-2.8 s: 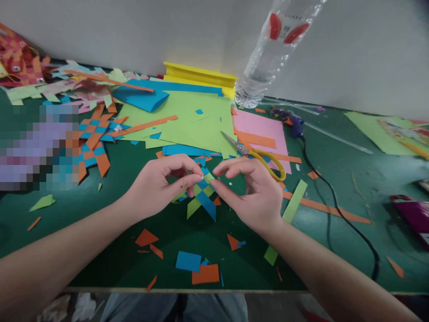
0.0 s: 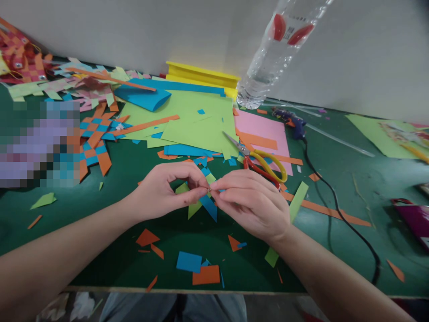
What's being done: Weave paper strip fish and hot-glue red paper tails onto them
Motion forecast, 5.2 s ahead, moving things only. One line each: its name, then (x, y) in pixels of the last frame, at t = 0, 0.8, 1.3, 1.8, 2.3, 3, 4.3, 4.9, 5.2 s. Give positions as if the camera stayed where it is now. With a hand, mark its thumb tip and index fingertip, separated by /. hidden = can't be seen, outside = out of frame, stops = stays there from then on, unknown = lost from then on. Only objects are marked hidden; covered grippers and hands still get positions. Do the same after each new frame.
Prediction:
left hand: (205, 190)/(205, 193) (195, 173)/(193, 173) (197, 175)/(194, 176) (192, 175)/(189, 180) (189, 174)/(191, 178) (192, 175)/(191, 177) (195, 176)/(192, 176) (196, 179)/(190, 183) (198, 179)/(190, 182)
right hand: (217, 199)/(218, 203) (235, 163)/(228, 167) (202, 194)/(213, 181) (196, 201)/(205, 183) (197, 201)/(204, 183) (197, 202)/(204, 183) (198, 198)/(203, 176) (197, 199)/(201, 186) (203, 189)/(206, 183)

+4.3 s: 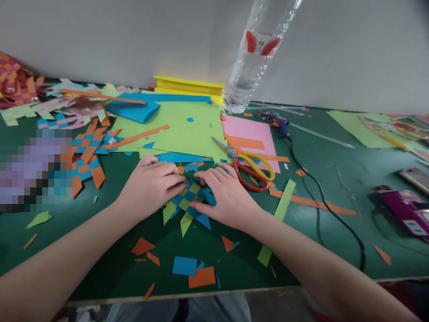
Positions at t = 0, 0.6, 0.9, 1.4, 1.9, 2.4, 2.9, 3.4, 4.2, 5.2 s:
green and blue woven paper fish: (190, 195) (189, 196) (190, 197) (187, 193) (188, 193) (188, 178) (198, 159) (203, 157) (221, 155) (226, 149)
left hand: (186, 181)/(184, 181) (187, 184)/(182, 189) (188, 184)/(182, 187) (190, 190)/(187, 171) (191, 201)/(185, 180) (191, 184)/(188, 159) (190, 175)/(187, 166) (189, 176)/(185, 175) (182, 172)/(185, 164) (175, 166)/(180, 156)
right hand: (190, 203)/(193, 181) (189, 203)/(193, 191) (194, 194)/(198, 187) (194, 192)/(200, 182) (199, 185)/(201, 177) (202, 178)/(204, 182) (215, 163)/(214, 168) (211, 169)/(214, 168) (231, 148)/(232, 158) (238, 141)/(237, 149)

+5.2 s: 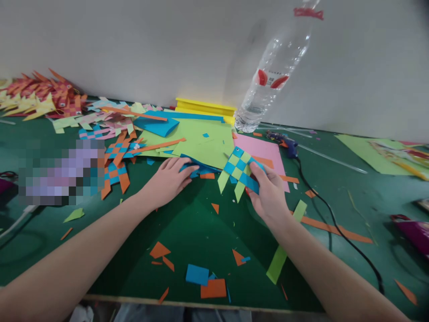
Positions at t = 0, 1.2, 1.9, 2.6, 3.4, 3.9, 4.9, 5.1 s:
green and blue woven paper fish: (239, 166) (237, 167) (231, 171) (207, 218) (197, 238) stops
orange and blue woven paper fish: (119, 150) (119, 150) (119, 150) (119, 150) (119, 150) (119, 150) (120, 151) (128, 151)
orange and blue woven paper fish: (114, 172) (114, 172) (114, 172) (114, 172) (114, 172) (114, 172) (115, 176) (129, 184)
left hand: (191, 178)/(196, 169) (196, 187)/(191, 184) (219, 213)/(212, 210) (191, 173)/(184, 184) (192, 175)/(181, 187) (179, 165)/(175, 153) (169, 158)/(162, 145) (151, 152)/(144, 141)
right hand: (251, 161)/(249, 167) (248, 162)/(247, 167) (241, 167)/(244, 177) (212, 207)/(209, 196) (224, 188)/(221, 183) (216, 194)/(216, 191) stops

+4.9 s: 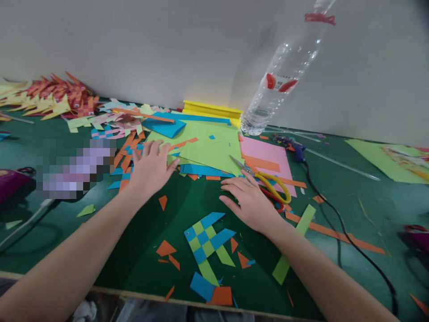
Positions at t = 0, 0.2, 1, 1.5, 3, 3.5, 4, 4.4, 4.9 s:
orange and blue woven paper fish: (131, 151) (138, 151) (161, 150) (193, 156) (209, 184) (196, 170) (201, 173) stops
orange and blue woven paper fish: (125, 174) (138, 183) (151, 174) (151, 174) (151, 174) (151, 174) (151, 174) (153, 178) (154, 178)
left hand: (176, 159)/(169, 147) (159, 152)/(152, 142) (152, 142)/(158, 135) (183, 162)/(192, 164) (204, 176)/(204, 168) (187, 162)/(186, 156) (180, 160)/(187, 155) (161, 155)/(159, 150) (164, 159)/(155, 156)
right hand: (221, 197)/(220, 192) (220, 198)/(220, 192) (220, 197)/(219, 191) (219, 200)/(218, 191) (227, 195)/(219, 181) (228, 192)/(221, 180) (224, 196)/(218, 185) stops

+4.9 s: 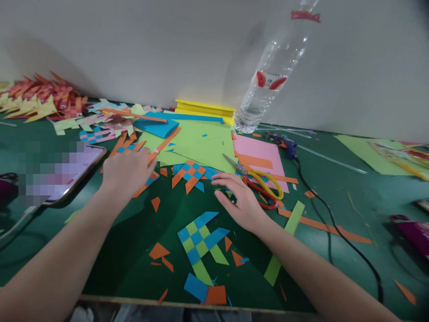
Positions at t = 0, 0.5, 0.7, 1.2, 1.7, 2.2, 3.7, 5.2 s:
green and blue woven paper fish: (196, 238) (196, 238) (196, 238) (196, 239) (198, 237) (202, 205) hidden (175, 161)
orange and blue woven paper fish: (192, 172) (192, 172) (192, 172) (192, 172) (192, 172) (192, 172) (200, 177) (199, 198)
orange and blue woven paper fish: (146, 180) (156, 192) (157, 195) (156, 201) (156, 201) (153, 204) stops
left hand: (155, 160)/(147, 157) (170, 166)/(165, 169) (175, 167)/(172, 166) (179, 170)/(177, 168) (176, 168)/(177, 167) (193, 168)/(199, 176) unknown
right hand: (217, 192)/(212, 186) (217, 192)/(212, 187) (217, 193)/(211, 187) (204, 235)/(196, 215) (205, 242)/(205, 223) (210, 205)/(213, 192) (208, 209)/(201, 191) (207, 212)/(200, 208)

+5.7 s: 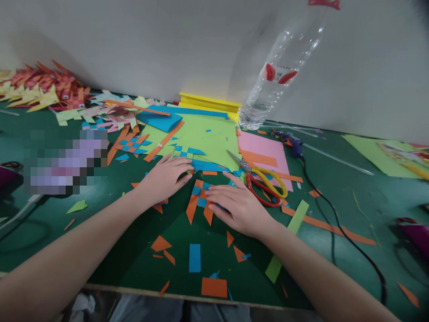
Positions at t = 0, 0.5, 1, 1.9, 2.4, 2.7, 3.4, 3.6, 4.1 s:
green and blue woven paper fish: (180, 155) (180, 155) (181, 160) (185, 165) (187, 171) (180, 179) (181, 178) (181, 177) (176, 179)
orange and blue woven paper fish: (203, 194) (209, 197) (211, 200) (211, 200) (211, 201) (211, 201) (214, 204) stops
left hand: (192, 175)/(195, 172) (191, 173)/(192, 168) (193, 176)/(193, 163) (194, 173)/(191, 177) (193, 179)/(196, 164) (190, 171)/(185, 170) (195, 187)/(194, 171) (192, 188)/(192, 172) (181, 187)/(187, 170)
right hand: (210, 207)/(206, 204) (215, 201)/(216, 209) (215, 201)/(221, 211) (215, 201)/(219, 211) (212, 208)/(212, 208) (210, 211)/(209, 209) (209, 212)/(208, 201) (206, 216)/(209, 193) (206, 217)/(206, 197)

